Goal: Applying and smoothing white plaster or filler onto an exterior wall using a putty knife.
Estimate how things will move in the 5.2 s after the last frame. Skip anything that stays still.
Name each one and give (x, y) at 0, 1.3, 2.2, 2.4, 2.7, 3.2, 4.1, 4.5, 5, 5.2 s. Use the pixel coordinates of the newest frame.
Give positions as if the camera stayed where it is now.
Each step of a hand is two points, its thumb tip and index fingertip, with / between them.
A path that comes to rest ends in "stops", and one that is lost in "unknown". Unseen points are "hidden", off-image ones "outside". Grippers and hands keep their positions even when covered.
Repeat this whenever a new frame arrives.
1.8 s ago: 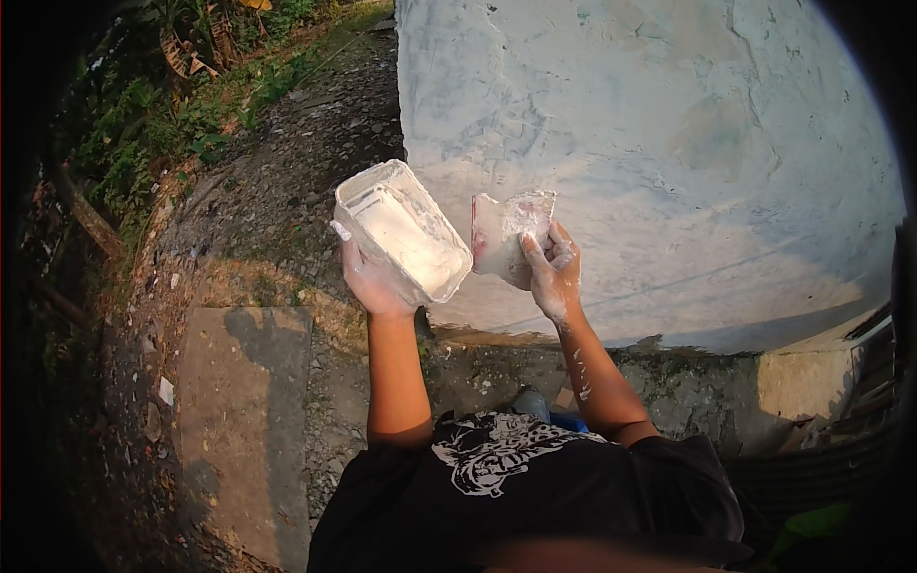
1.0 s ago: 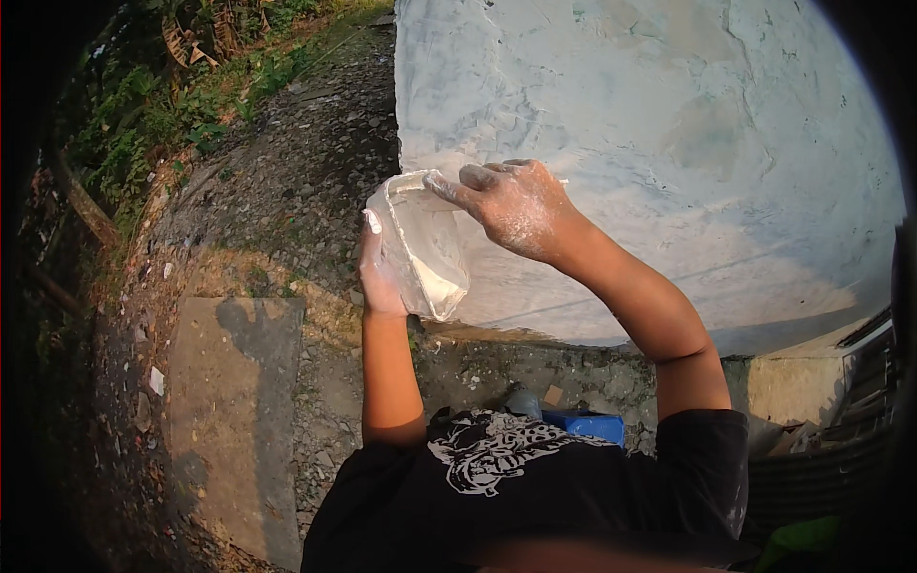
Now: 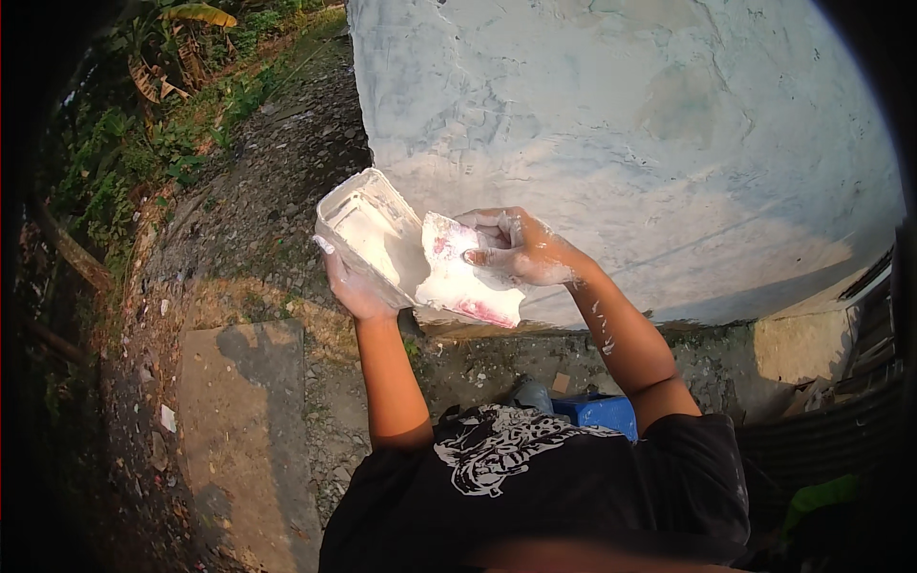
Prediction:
rectangular plastic tub of white plaster: (374, 239) (381, 213) (383, 198) (370, 192) (367, 194) (338, 206) (335, 227) (335, 200) (374, 67) (375, 20)
flat plaster-covered scraper with red edge: (467, 271) (505, 85) outside (494, 53) outside (452, 123) (408, 223) (430, 199) outside outside
left hand: (319, 243)/(346, 207) (326, 210)/(351, 179) (321, 196)/(350, 162) (313, 189)/(340, 157) (307, 192)/(334, 159) (273, 210)/(300, 171) (263, 227)/(296, 172) (267, 202)/(299, 156) (289, 48)/(345, 16) (294, 5)/outside
right hand: (470, 254)/(455, 226) (516, 94)/(502, 65) (540, 7)/outside (492, 77)/(480, 34) outside (466, 133)/(463, 127) (426, 215)/(414, 194) (413, 176)/(399, 182) outside outside

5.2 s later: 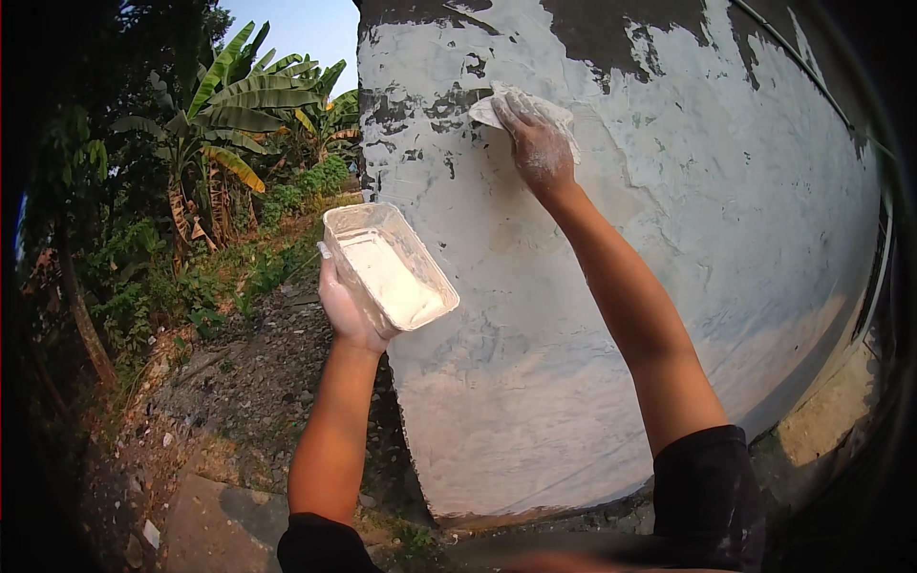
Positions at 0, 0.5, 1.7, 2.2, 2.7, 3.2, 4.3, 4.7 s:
rectangular plastic tub of white plaster: (388, 268) (349, 272) (365, 387) (384, 441) (347, 440) (380, 428) (365, 397) (394, 344)
flat plaster-covered scraper with red edge: (523, 120) (506, 84) (489, 340) (455, 425) (495, 402) (398, 391) (446, 402) (473, 330)
left hand: (328, 245)/(368, 219) (292, 258)/(324, 228) (301, 372)/(332, 342) (330, 439)/(352, 410) (288, 433)/(313, 405) (323, 406)/(355, 382) (311, 386)/(337, 358) (340, 335)/(368, 305)
right hand: (511, 134)/(497, 104) (515, 104)/(499, 81) (478, 336)/(473, 334) (458, 402)/(446, 394) (498, 385)/(500, 378) (411, 389)/(394, 371) (433, 381)/(425, 384) (479, 308)/(454, 308)

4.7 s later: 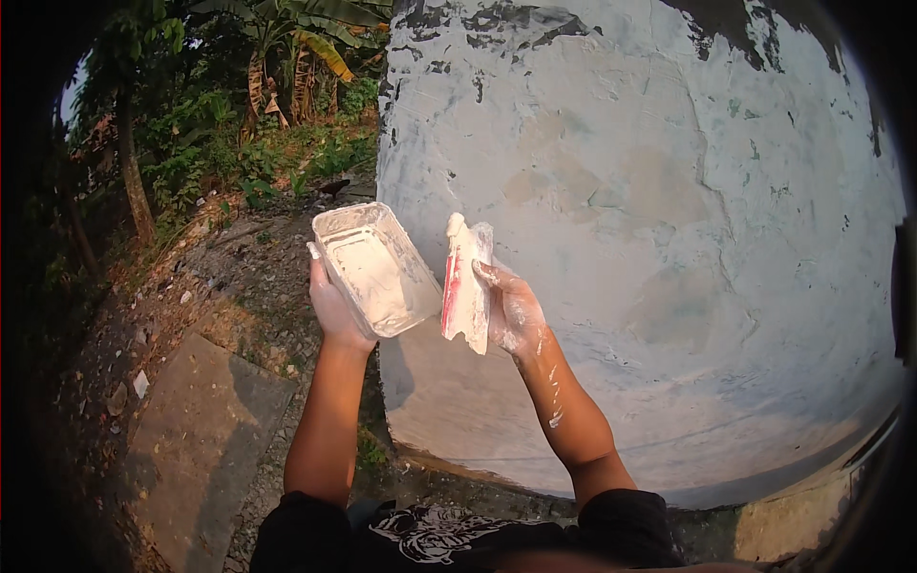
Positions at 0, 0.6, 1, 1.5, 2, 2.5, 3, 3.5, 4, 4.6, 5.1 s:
rectangular plastic tub of white plaster: (375, 269) (374, 134) (309, 138) (312, 150) (312, 149) (323, 153) (326, 153) (311, 158) (286, 167) (256, 183) (233, 213)
flat plaster-covered scraper with red edge: (467, 282) (559, 38) (450, 100) (418, 111) (469, 124) (521, 92) (592, 60) (568, 25) (465, 54) (412, 76) (379, 151)
left hand: (322, 244)/(361, 221) (314, 108)/(356, 83) (265, 120)/(296, 97) (271, 136)/(299, 115) (271, 135)/(301, 115) (283, 135)/(315, 117) (286, 133)/(316, 112) (268, 141)/(299, 117) (245, 153)/(273, 130) (217, 172)/(244, 148) (201, 202)/(220, 180)
right hand: (480, 260)/(457, 251) (556, 60)/(540, 15) (461, 127)/(451, 91) (435, 128)/(419, 98) (466, 147)/(450, 104) (509, 117)/(512, 76) (573, 74)/(580, 37) (555, 48)/(540, 5) (455, 73)/(449, 47) (415, 94)/(405, 75) (375, 170)/(369, 140)

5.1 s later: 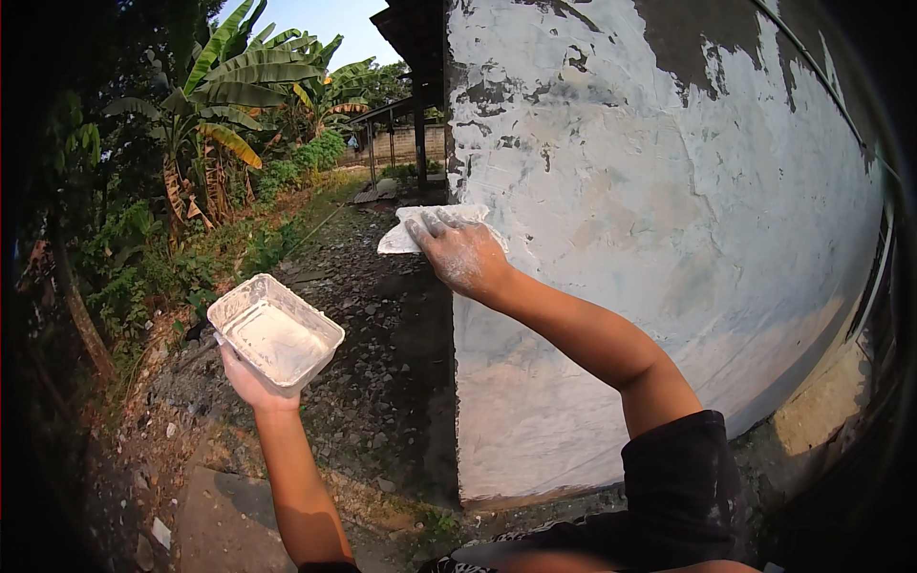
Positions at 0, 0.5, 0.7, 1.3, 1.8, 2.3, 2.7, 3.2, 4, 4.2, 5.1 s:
rectangular plastic tub of white plaster: (275, 332) (314, 389) (306, 395) (325, 412) (324, 400) (322, 394) (310, 410) (303, 399) (330, 383) (349, 366) (367, 291)
flat plaster-covered scraper with red edge: (434, 229) (376, 364) (382, 402) (386, 390) (413, 366) (394, 406) (349, 368) (333, 395) (406, 390) (434, 366) (488, 175)
left hand: (226, 328)/(246, 296) (261, 380)/(285, 352) (250, 396)/(273, 362) (267, 408)/(290, 377) (271, 395)/(297, 366) (264, 389)/(291, 360) (257, 385)/(292, 361) (252, 388)/(283, 358) (278, 372)/(305, 344) (294, 354)/(325, 328) (310, 277)/(344, 249)
right hand: (436, 249)/(419, 220) (376, 329)/(366, 333) (369, 375)/(357, 384) (380, 362)/(377, 375) (430, 363)/(442, 339) (409, 418)/(395, 405) (378, 369)/(350, 344) (352, 393)/(330, 371) (405, 366)/(404, 360) (440, 341)/(428, 336) (488, 184)/(476, 144)

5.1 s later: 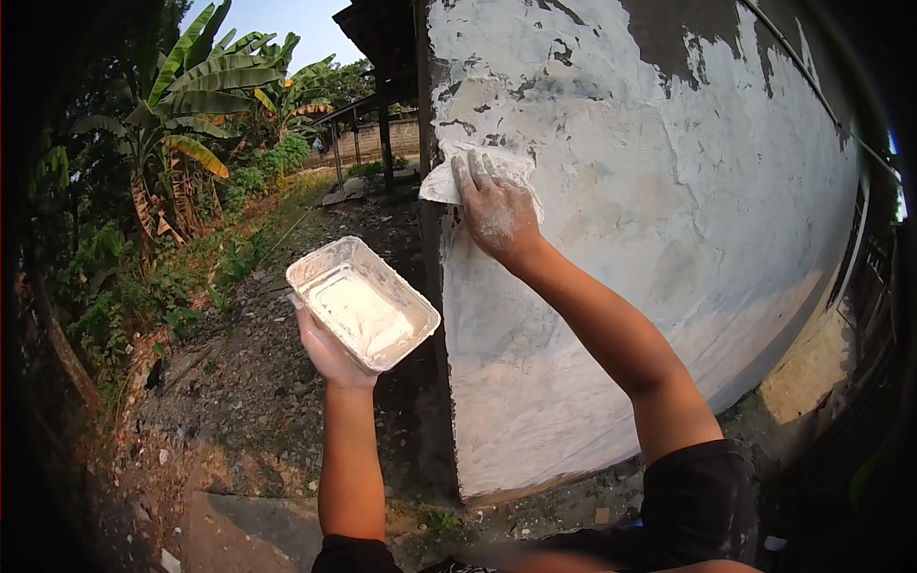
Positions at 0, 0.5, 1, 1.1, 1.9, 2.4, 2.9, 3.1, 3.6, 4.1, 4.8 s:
rectangular plastic tub of white plaster: (361, 305) (358, 311) (356, 294) (352, 299) (325, 305) (342, 291) (354, 299) (348, 303) (337, 308) (336, 319) (334, 327)
flat plaster-covered scraper with red edge: (479, 179) (489, 138) (491, 128) (457, 192) (497, 214) (480, 223) (491, 193) (509, 200) (495, 229) (487, 232) (556, 128)
left hand: (301, 295)/(335, 263) (300, 297)/(333, 268) (301, 287)/(331, 257) (302, 287)/(330, 258) (272, 296)/(300, 264) (284, 282)/(317, 250) (295, 292)/(327, 258) (291, 294)/(321, 260) (280, 300)/(309, 269) (280, 307)/(311, 278) (285, 321)/(313, 292)
right hand: (478, 188)/(466, 149) (474, 151)/(464, 129) (480, 150)/(471, 113) (445, 212)/(435, 176) (486, 227)/(466, 206) (467, 241)/(449, 210) (480, 214)/(467, 180) (501, 223)/(483, 188) (494, 251)/(470, 216) (482, 253)/(461, 221) (538, 159)/(529, 123)

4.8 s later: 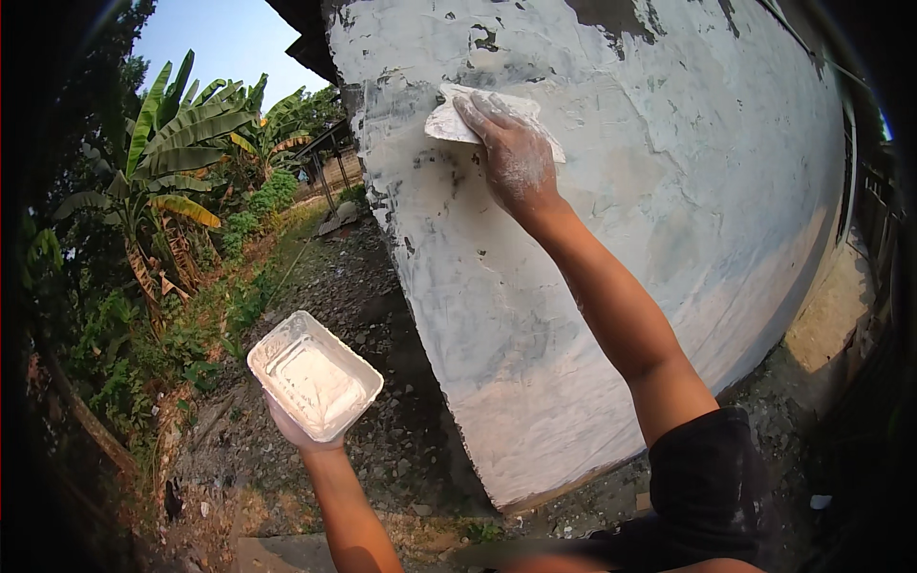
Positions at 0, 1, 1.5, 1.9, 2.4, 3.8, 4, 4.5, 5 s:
rectangular plastic tub of white plaster: (314, 377) (330, 369) (305, 386) (287, 431) (312, 471) (334, 505) (350, 499) (363, 441) (370, 357)
flat plaster-covered scraper with red edge: (491, 122) (433, 204) (428, 71) (415, 267) (411, 246) (324, 488) (336, 482) (412, 417) (461, 104)
left hand: (266, 380)/(287, 346) (277, 371)/(299, 337) (249, 388)/(268, 351) (240, 432)/(254, 402) (266, 475)/(277, 447) (285, 501)/(296, 468) (296, 496)/(311, 467) (315, 439)/(335, 408) (291, 353)/(326, 310)
right hand: (479, 160)/(459, 124) (439, 232)/(410, 199) (446, 95)/(421, 74) (418, 278)/(391, 249) (406, 231)/(409, 229) (323, 484)/(334, 476) (334, 479)/(342, 473) (419, 398)/(407, 380) (481, 138)/(462, 97)

